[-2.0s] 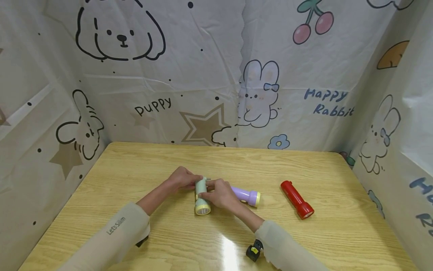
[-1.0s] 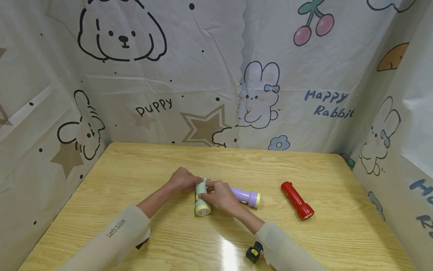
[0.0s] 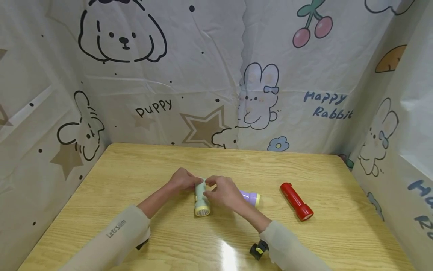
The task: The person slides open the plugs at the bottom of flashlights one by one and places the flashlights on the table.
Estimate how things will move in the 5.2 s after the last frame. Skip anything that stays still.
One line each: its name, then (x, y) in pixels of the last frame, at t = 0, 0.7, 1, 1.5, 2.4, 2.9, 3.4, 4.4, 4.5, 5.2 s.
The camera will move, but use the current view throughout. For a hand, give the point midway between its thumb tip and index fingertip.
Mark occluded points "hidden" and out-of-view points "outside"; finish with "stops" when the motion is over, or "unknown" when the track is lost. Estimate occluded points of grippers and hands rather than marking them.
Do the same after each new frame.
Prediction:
purple flashlight: (246, 197) (246, 197) (246, 197) (246, 197) (246, 197) (240, 194) (239, 193) (239, 187) (239, 186) (238, 180)
right hand: (201, 185) (209, 185) (214, 182) (219, 182) (228, 188) (227, 191) (227, 191) (227, 183) (227, 181) (227, 172)

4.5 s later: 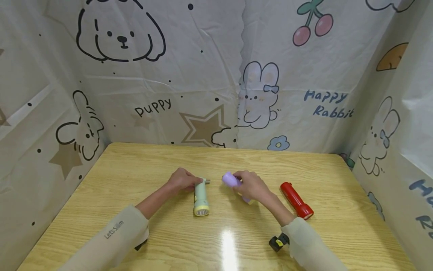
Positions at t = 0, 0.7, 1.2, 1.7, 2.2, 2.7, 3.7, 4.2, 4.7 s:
purple flashlight: (237, 187) (235, 180) (235, 178) stops
left hand: (195, 179) (195, 176) (194, 168) (196, 164) (202, 164) (207, 164) (218, 164) stops
right hand: (227, 181) (226, 172) (226, 171) (226, 171) (226, 171) (226, 172) stops

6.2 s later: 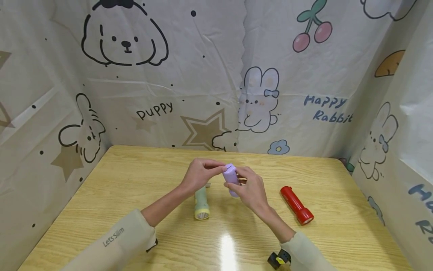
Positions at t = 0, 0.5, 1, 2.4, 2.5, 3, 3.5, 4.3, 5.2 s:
purple flashlight: (232, 180) (232, 180) (232, 179) (229, 179) (229, 179) (229, 181) (229, 183) (231, 188) (233, 193)
right hand: (222, 175) (222, 175) (221, 176) (221, 180) (221, 180) (220, 181) (220, 181) (222, 184) (224, 185)

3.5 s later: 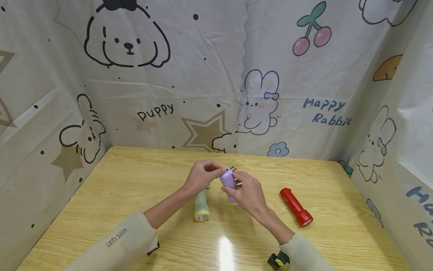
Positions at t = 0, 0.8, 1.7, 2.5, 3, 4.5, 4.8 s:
purple flashlight: (229, 184) (232, 189) (233, 194) (235, 196) stops
left hand: (220, 169) (220, 170) (221, 173) (227, 174) (228, 176) stops
right hand: (220, 182) (223, 185) (224, 186) (225, 188) stops

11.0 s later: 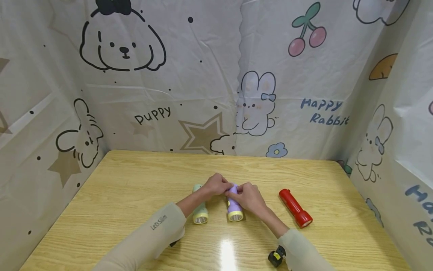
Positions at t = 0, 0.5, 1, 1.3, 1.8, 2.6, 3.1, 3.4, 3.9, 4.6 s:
right hand: (227, 194) (228, 193) (234, 188) (239, 187) (249, 185) (272, 185) (281, 186) (284, 189) (286, 195) (282, 198)

